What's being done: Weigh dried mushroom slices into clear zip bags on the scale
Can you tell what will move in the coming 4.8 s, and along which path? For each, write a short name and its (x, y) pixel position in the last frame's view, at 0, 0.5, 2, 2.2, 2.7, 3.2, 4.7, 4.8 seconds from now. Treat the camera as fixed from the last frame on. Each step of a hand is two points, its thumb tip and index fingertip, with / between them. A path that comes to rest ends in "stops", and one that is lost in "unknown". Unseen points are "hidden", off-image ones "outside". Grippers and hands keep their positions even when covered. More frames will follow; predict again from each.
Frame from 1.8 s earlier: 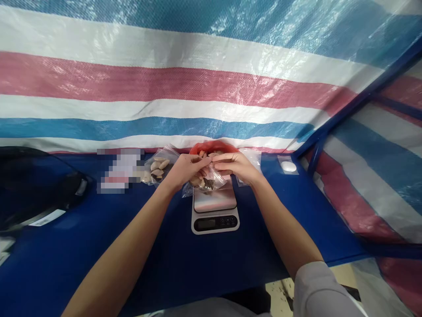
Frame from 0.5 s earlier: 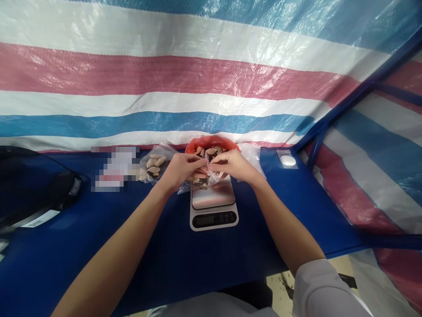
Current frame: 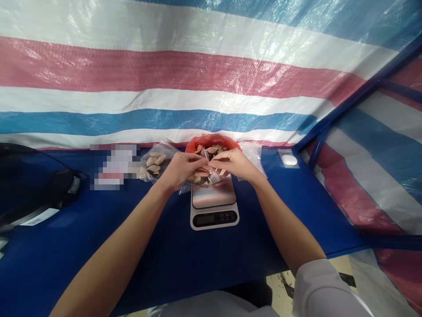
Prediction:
left hand: (214, 160)/(211, 164) (214, 161)/(210, 165) (214, 163)/(209, 171) (213, 163)/(208, 171) (204, 162)/(199, 166) (206, 159)/(202, 166) (207, 167)/(205, 148) (207, 167)/(205, 148)
right hand: (208, 164)/(212, 169) (209, 167)/(209, 171) (211, 165)/(210, 169) (209, 165)/(209, 168) (215, 159)/(218, 162) (208, 165)/(209, 165) (196, 158)/(202, 165) (196, 159)/(201, 165)

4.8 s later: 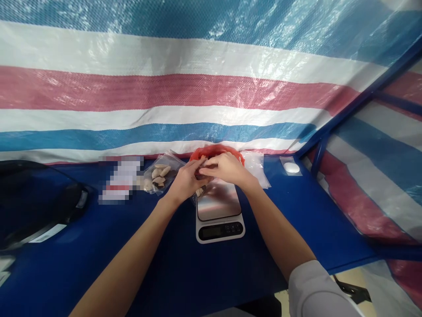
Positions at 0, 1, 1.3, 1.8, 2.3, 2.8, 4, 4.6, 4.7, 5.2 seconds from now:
clear zip bag for mushroom slices: (205, 185) (202, 160) (205, 151) (204, 145) (204, 144) (210, 143) (206, 144) (202, 140) stops
left hand: (212, 178)/(209, 159) (200, 167)/(192, 158) (206, 157)/(199, 148) (202, 140)/(195, 139) (200, 130)/(198, 136) (206, 129)/(205, 134) (199, 137)/(197, 139) (197, 129)/(195, 134) (197, 127)/(195, 134) (200, 131)/(197, 137)
right hand: (202, 170)/(206, 176) (221, 146)/(219, 145) (224, 142)/(221, 141) (219, 145)/(219, 146) (219, 148)/(217, 148) (223, 147)/(220, 147) (224, 148)/(220, 150) (218, 148)/(216, 149) stops

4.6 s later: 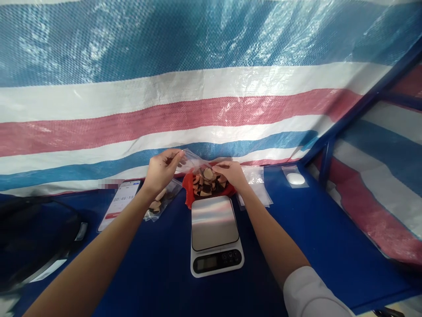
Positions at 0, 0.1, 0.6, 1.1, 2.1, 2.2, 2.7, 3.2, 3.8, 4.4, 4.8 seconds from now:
clear zip bag for mushroom slices: (194, 162) (195, 161) (196, 163) (191, 161) (185, 180) (189, 185) (199, 205) (202, 209) (189, 230) (232, 201) (250, 202)
left hand: (186, 154)/(186, 158) (186, 153)/(186, 157) (189, 156)/(189, 160) (177, 152)/(179, 157) (169, 178)/(172, 182) (173, 185)/(176, 188) (182, 205)/(184, 202) (182, 204)/(182, 204) (207, 213)/(204, 210) (228, 196)/(227, 194) (242, 189)/(241, 187)
right hand: (212, 167)/(211, 168) (213, 167)/(212, 167) (212, 167)/(211, 167) (208, 168)/(207, 169) (212, 167)/(212, 166) (214, 174)/(213, 171) (219, 199)/(220, 193) (221, 200)/(221, 193) (214, 209)/(211, 201) (243, 190)/(241, 182) (261, 179)/(258, 173)

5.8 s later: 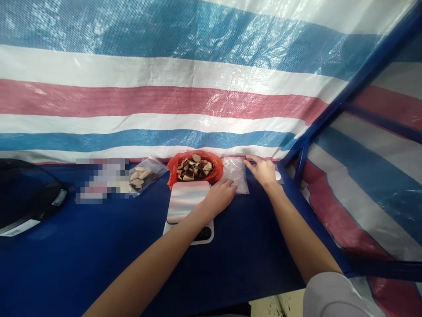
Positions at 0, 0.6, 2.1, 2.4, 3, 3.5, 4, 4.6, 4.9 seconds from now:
left hand: (234, 191)/(234, 191) (238, 198)/(235, 192) (167, 198)/(171, 188) (166, 203)/(169, 190) (166, 204)/(168, 191) (158, 194)/(163, 185) (154, 185)/(155, 174) (154, 185)/(157, 177) (152, 184)/(157, 179)
right hand: (245, 161)/(245, 156) (228, 172)/(224, 170) (219, 201)/(213, 195) (217, 203)/(213, 194) (218, 203)/(213, 194) (220, 200)/(214, 192) stops

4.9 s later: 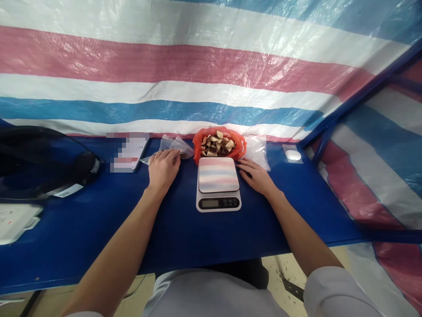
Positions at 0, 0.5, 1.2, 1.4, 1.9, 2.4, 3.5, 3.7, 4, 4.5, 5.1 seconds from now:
clear zip bag for mushroom slices: (171, 151) (175, 147) (204, 166) (200, 161) (196, 155) (198, 154) (199, 156) (199, 153) (199, 154) stops
left hand: (178, 156)/(181, 152) (176, 148)/(177, 145) (197, 160)/(197, 159) (189, 155)/(190, 154) (201, 143)/(201, 152) (207, 138)/(203, 147) (209, 146)/(206, 151) stops
right hand: (241, 171)/(234, 166) (240, 164)/(231, 159) (212, 153)/(206, 151) (210, 149)/(206, 150) (202, 145)/(199, 144) (206, 146)/(201, 147) (212, 147)/(210, 153) (213, 146)/(210, 150) (207, 148)/(206, 153) (211, 150)/(208, 156) (210, 149)/(210, 156)

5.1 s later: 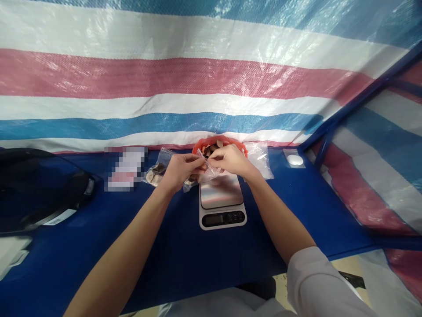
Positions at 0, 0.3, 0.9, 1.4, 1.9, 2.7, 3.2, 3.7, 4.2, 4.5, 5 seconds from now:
clear zip bag for mushroom slices: (201, 172) (202, 171) (201, 167) (201, 170) (198, 168) (201, 166) (204, 169) (203, 159) (206, 142) (210, 140) (210, 138)
left hand: (210, 159)/(207, 163) (209, 160)/(205, 163) (202, 162)/(198, 163) (206, 158)/(200, 164) (190, 162)/(186, 162) (206, 167)/(204, 155) (207, 168)/(205, 158) (198, 167)/(192, 157) (204, 152)/(196, 137) (206, 145)/(201, 130) (204, 131)/(199, 123)
right hand: (212, 161)/(212, 169) (211, 161)/(211, 168) (217, 156)/(215, 161) (210, 160)/(208, 165) (213, 159)/(211, 162) (210, 155)/(209, 157) (207, 157)/(205, 161) (219, 146)/(216, 146) (229, 129)/(227, 127) (231, 130)/(228, 130) (226, 138)/(224, 139)

